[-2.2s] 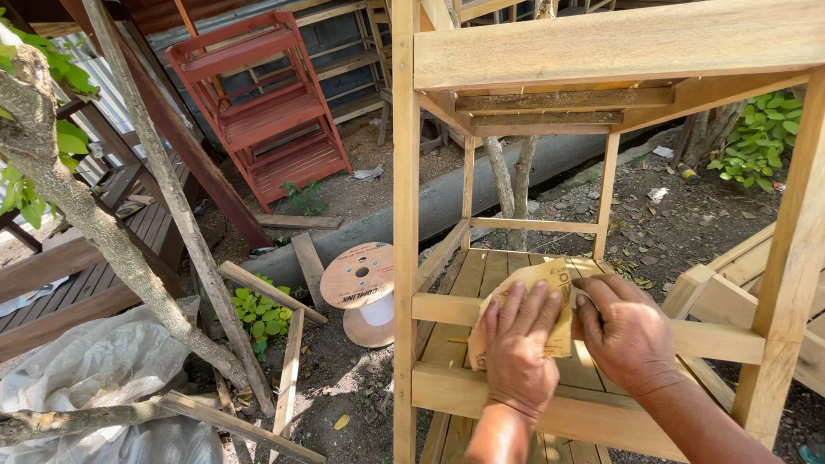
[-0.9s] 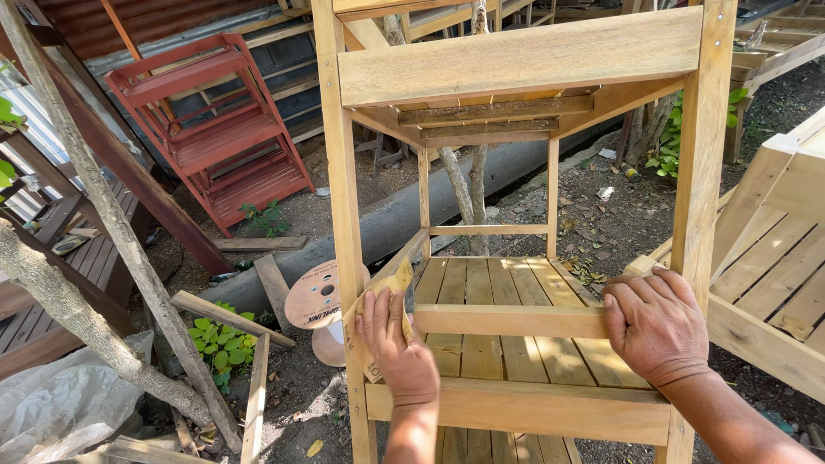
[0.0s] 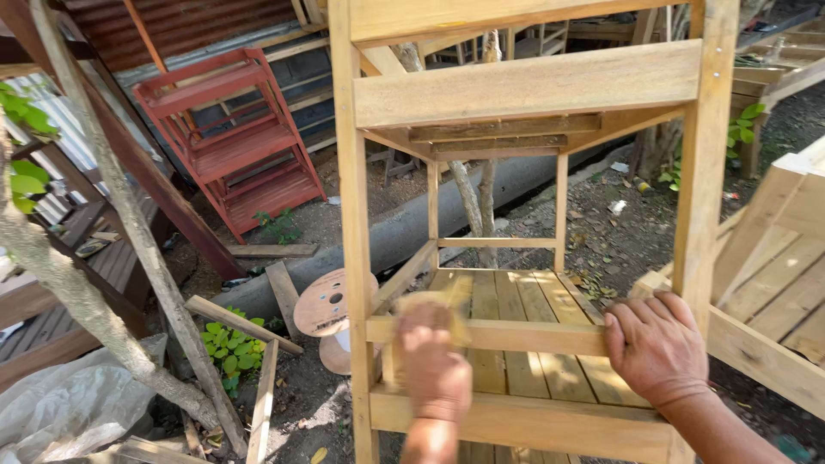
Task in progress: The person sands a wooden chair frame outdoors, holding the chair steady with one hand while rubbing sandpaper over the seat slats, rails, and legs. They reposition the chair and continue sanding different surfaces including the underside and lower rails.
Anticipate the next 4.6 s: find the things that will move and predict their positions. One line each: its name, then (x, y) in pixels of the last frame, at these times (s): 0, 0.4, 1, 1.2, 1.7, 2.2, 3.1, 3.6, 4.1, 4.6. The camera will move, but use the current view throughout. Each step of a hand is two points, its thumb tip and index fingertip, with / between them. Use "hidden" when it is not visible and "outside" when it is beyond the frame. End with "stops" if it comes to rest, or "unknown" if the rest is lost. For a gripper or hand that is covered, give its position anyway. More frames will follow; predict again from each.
folded sandpaper sheet: (425, 322) (509, 319) (450, 331) (441, 335) (485, 332) (526, 333) (501, 331) (507, 329) (471, 339) (425, 346)
unpainted slatted wooden frame: (496, 335) (514, 331) (533, 334) (539, 335) (556, 337) (567, 336) (553, 339) (550, 336) (540, 335) (538, 335)
left hand: (441, 341)/(446, 311) (528, 359)/(526, 319) (475, 356)/(484, 339) (473, 346)/(460, 330) (518, 354)/(508, 312) (577, 348)/(559, 317) (531, 332)/(531, 335) (537, 329)/(531, 317) (497, 330)/(490, 322) (439, 335)/(435, 332)
right hand: (611, 312)/(614, 315) (615, 318)/(613, 312) (630, 301)/(633, 298) (629, 266)/(630, 260) (665, 248)/(647, 228) (680, 247)/(650, 221) (672, 249)/(649, 242) (667, 249)/(647, 243) stops

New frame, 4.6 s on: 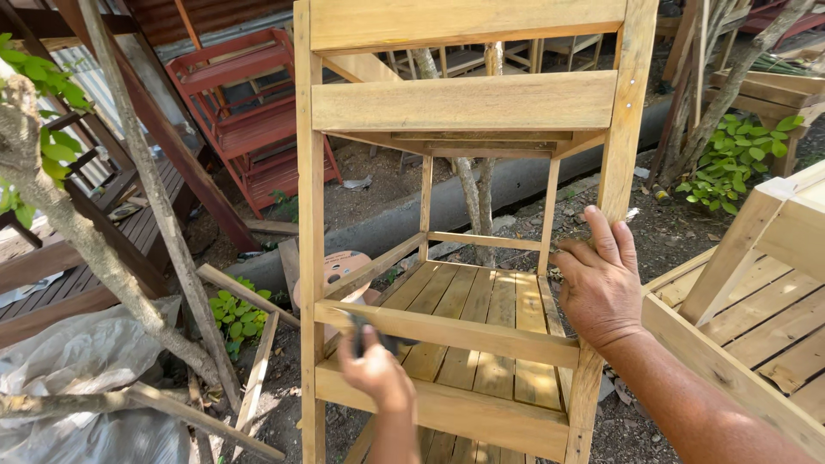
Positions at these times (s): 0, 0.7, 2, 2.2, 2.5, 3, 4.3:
folded sandpaper sheet: (356, 330) (377, 322) (338, 315) (362, 321) (384, 319) (355, 301) (353, 307)
left hand: (370, 322)/(367, 319) (399, 325)/(398, 312) (362, 320)/(363, 314) (387, 336)/(384, 327) (393, 343)/(398, 330) (383, 315)/(380, 304) (359, 299)/(365, 290)

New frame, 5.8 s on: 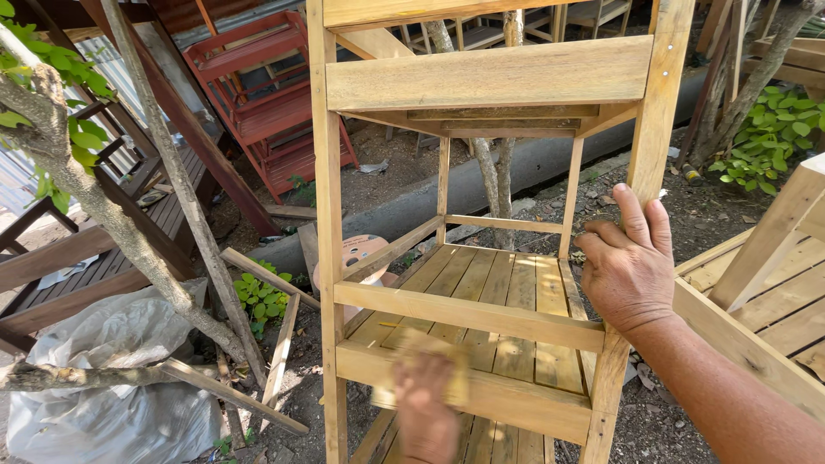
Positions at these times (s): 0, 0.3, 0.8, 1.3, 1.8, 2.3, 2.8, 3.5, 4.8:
folded sandpaper sheet: (423, 366) (489, 380) (504, 389) (446, 375) (346, 360) (341, 358) (351, 357) (404, 391) (507, 390)
left hand: (444, 385)/(453, 367) (506, 398)/(518, 375) (518, 418)/(529, 382) (475, 410)/(466, 362) (376, 367)/(364, 345) (369, 372)/(361, 340) (372, 368)/(363, 346) (427, 390)/(425, 375) (523, 419)/(537, 395)
right hand: (595, 253)/(580, 245) (592, 251)/(580, 246) (595, 249)/(580, 244) (589, 244)/(574, 241) (591, 241)/(575, 244) (572, 311)/(557, 296) (566, 351)/(559, 318) (576, 360)/(563, 322) (572, 368)/(565, 323)

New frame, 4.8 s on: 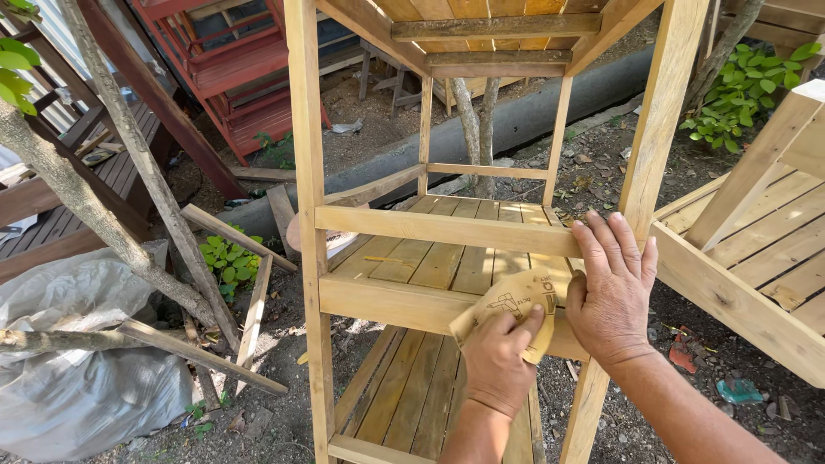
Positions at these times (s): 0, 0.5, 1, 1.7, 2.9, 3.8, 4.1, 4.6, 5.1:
folded sandpaper sheet: (508, 312) (425, 293) (407, 291) (517, 314) (504, 329) (453, 314) (372, 300) (334, 296) (434, 295)
left hand: (525, 341)/(541, 314) (439, 320)/(448, 297) (432, 303)/(437, 299) (529, 346)/(540, 321) (532, 347)/(521, 313) (471, 330)/(464, 305) (389, 296)/(386, 296) (346, 295)/(347, 297) (481, 306)/(468, 271)
right hand: (583, 276)/(579, 226) (500, 370)/(497, 357) (506, 359)/(499, 361) (564, 294)/(561, 291) (604, 266)/(586, 246) (585, 266)/(585, 242) (578, 268)/(579, 244) (577, 267)/(581, 242) (584, 265)/(580, 242)

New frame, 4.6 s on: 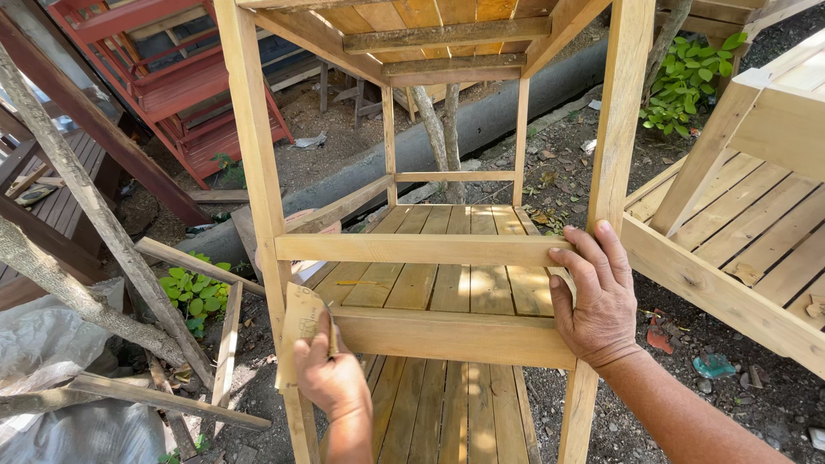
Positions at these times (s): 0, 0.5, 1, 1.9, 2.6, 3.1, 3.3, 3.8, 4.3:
folded sandpaper sheet: (305, 331) (412, 319) (365, 330) (513, 336) (448, 339) (476, 339) (518, 339) (444, 332) (339, 316)
unpainted slatted wooden frame: (425, 249) (424, 249) (425, 249) (427, 249) (438, 247) (434, 251) (430, 251) (423, 247) (398, 254)
left hand: (318, 329)/(320, 330) (462, 325)/(445, 291) (408, 326)/(389, 301) (565, 350)/(573, 316) (492, 333)/(471, 307) (514, 326)/(482, 306) (570, 325)/(543, 306) (476, 323)/(449, 301) (365, 308)/(333, 309)
right hand: (555, 277)/(557, 252) (562, 274)/(556, 252) (566, 272)/(556, 252) (578, 276)/(560, 252) (588, 231)/(575, 225) (563, 244)/(582, 240) (556, 239)/(572, 238) (538, 235)/(556, 235) (466, 244)/(490, 253)

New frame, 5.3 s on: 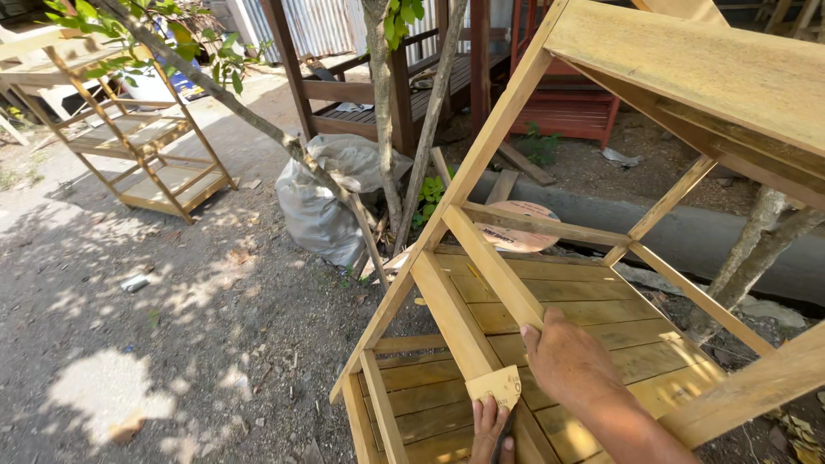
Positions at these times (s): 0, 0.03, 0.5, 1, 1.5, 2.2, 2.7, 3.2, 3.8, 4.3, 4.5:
folded sandpaper sheet: (494, 391) (494, 395) (506, 457) outside (547, 455) (548, 461) (642, 406) outside outside outside outside
unpainted slatted wooden frame: (516, 294) (515, 294) (519, 296) (514, 296) (539, 338) (606, 367) (682, 379) (786, 429) outside outside outside
left hand: (501, 409)/(498, 379) (495, 405)/(488, 376) outside/(528, 433) outside/(527, 448) (578, 460)/(557, 419) (583, 437)/(564, 426) (685, 429)/(658, 377) outside outside outside outside
right hand: (524, 321)/(548, 328) (526, 323)/(548, 329) (528, 325)/(551, 327) (528, 321)/(549, 328) (730, 277)/(726, 260) (779, 268)/(772, 272) outside outside unknown

